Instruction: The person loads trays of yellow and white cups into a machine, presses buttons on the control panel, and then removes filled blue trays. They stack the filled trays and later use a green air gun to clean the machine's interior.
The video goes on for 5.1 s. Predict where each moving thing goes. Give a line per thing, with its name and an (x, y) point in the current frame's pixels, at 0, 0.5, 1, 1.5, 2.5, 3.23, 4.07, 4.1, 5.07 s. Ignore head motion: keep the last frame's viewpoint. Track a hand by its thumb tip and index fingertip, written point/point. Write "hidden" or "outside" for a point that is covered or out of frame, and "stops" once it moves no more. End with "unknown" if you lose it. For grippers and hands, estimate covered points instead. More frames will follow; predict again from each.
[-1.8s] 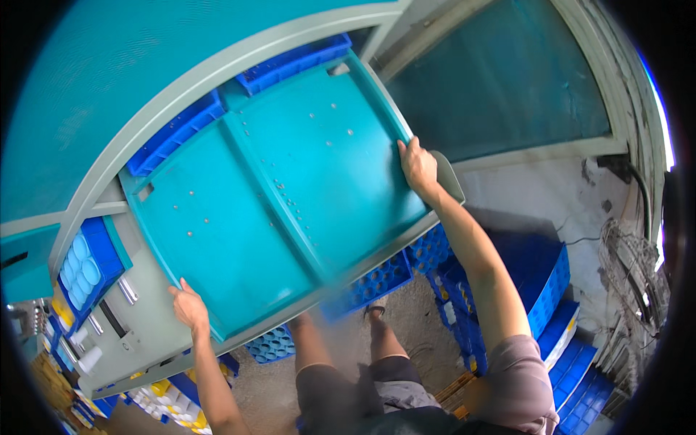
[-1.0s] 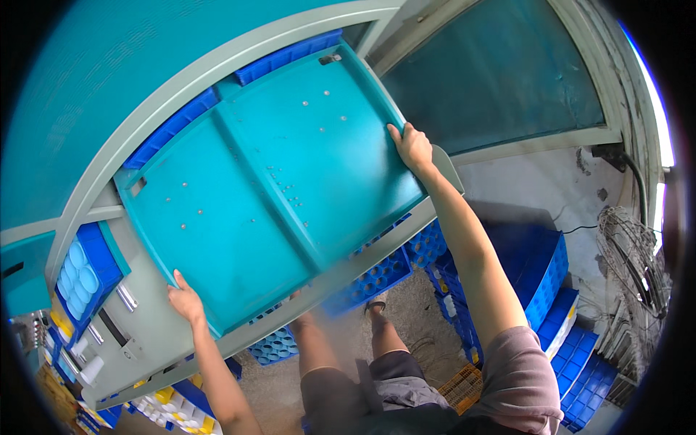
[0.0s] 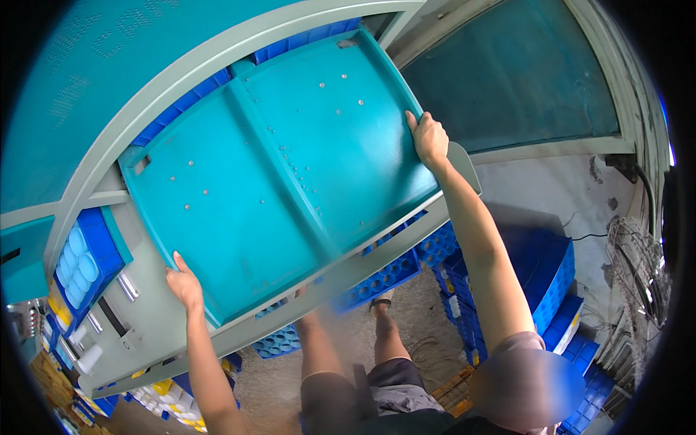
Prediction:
large teal loading tray: (283, 169) (266, 148) (285, 180) (254, 138) (236, 101) (232, 85) (229, 76) stops
left hand: (173, 250)/(174, 263) (156, 226)/(156, 242) (175, 262)/(167, 271) (155, 227)/(137, 236) (198, 179)/(195, 160) (180, 148)/(176, 136) (387, 348)/(386, 335) (403, 355)/(403, 342) (309, 422)/(306, 420)
right hand: (405, 111)/(421, 123) (391, 88)/(407, 98) (408, 125)/(424, 137) (381, 79)/(396, 84) (327, 102)/(323, 92) (265, 97)/(270, 91) (420, 363)/(420, 359) (422, 369)/(422, 366) (469, 429)/(463, 427)

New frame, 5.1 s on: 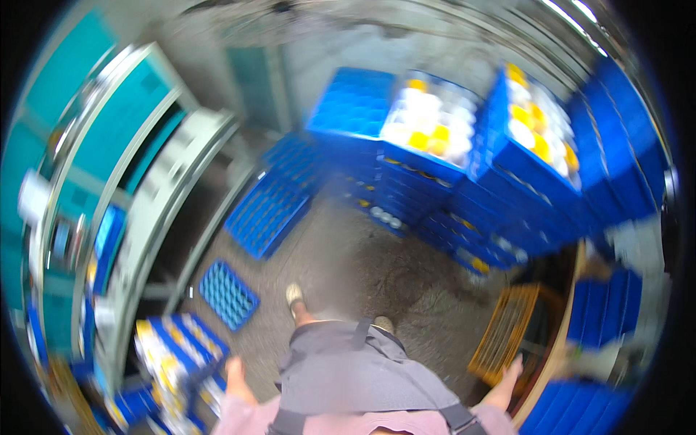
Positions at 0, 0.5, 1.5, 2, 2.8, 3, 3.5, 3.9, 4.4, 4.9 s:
green air gun with hose: hidden hidden (245, 246) (214, 198) (176, 187) (179, 183) (176, 187) (211, 138) (204, 124) (203, 122)
left hand: (242, 356)/(243, 357) (317, 324)/(308, 318) (271, 235)/(285, 243) (243, 205)/(250, 205) (268, 273)/(258, 285) (257, 275)/(248, 285) (249, 277)/(240, 285) (251, 269)/(243, 276) (247, 233)/(241, 229) (242, 228)/(236, 221)
right hand: (521, 354)/(517, 357) (558, 347)/(552, 345) (349, 311)/(358, 311) (210, 206)/(216, 210) (177, 193)/(185, 186) (178, 188)/(187, 181) (177, 192)/(186, 185) (208, 146)/(218, 139) (206, 129)/(209, 119) (207, 126)/(210, 119)

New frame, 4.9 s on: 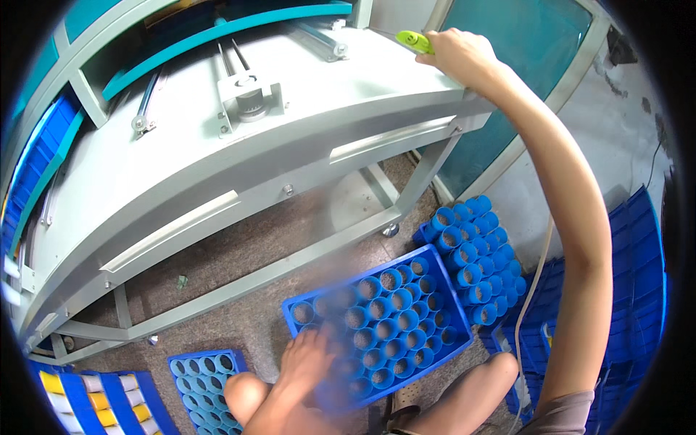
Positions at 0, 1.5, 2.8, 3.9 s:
green air gun with hose: (415, 41) (401, 29) (399, 30) (182, 77)
left hand: (333, 355)/(324, 329) (365, 367)/(368, 341) (385, 352)/(385, 336) (403, 337)/(400, 328)
right hand: (419, 57)/(437, 51) (415, 46)/(426, 50) (403, 45)/(405, 21) (197, 80)/(196, 58)

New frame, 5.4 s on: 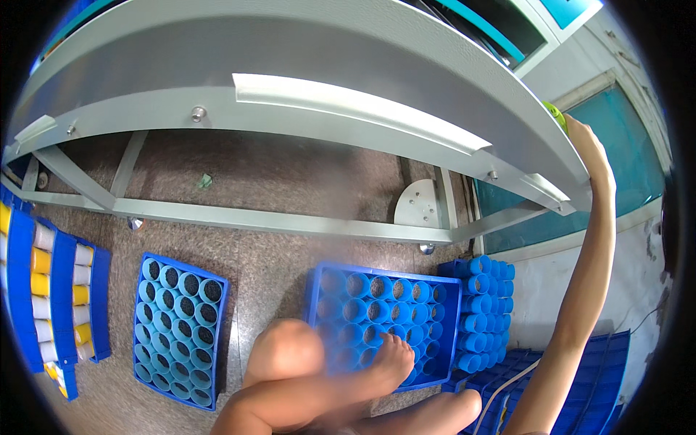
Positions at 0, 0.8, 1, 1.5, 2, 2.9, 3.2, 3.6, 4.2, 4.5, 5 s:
green air gun with hose: (556, 116) (553, 117) (552, 118) (552, 118) (553, 118) (556, 107) (551, 108) (543, 109) (519, 120) (609, 169) hidden
left hand: (398, 359)/(403, 346) (398, 362)/(401, 348) (398, 360)/(402, 347) (397, 362)/(402, 349) (400, 362)/(405, 349) (392, 361)/(399, 348) (390, 365)/(399, 349) (375, 370)/(390, 347) (367, 399)/(356, 388) outside (566, 21)/(563, 16)
right hand: (552, 129)/(558, 119) (552, 130)/(559, 120) (551, 130)/(560, 123) (550, 129)/(561, 124) (549, 130)/(562, 125) (552, 123)/(557, 116) (556, 123)/(561, 130) (538, 127)/(555, 124) (530, 144)/(531, 141) (615, 198)/(617, 195) unknown

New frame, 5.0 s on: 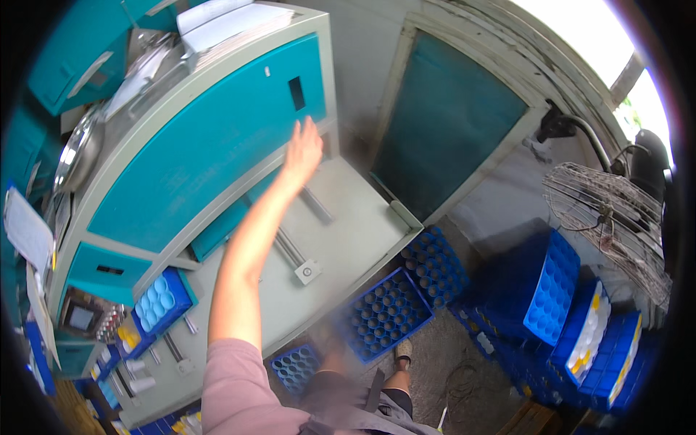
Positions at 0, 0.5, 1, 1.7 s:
green air gun with hose: (439, 430) (466, 425) (452, 414) (435, 312)
teal machine cabinet door: (207, 147) (200, 140) (234, 182) (177, 359)
left hand: (315, 143)/(312, 131) (295, 127)/(294, 111) (335, 205)/(338, 187) outside
right hand: (458, 412)/(473, 404) (450, 432)/(457, 425) (454, 416)/(464, 409) (434, 327)/(433, 322)

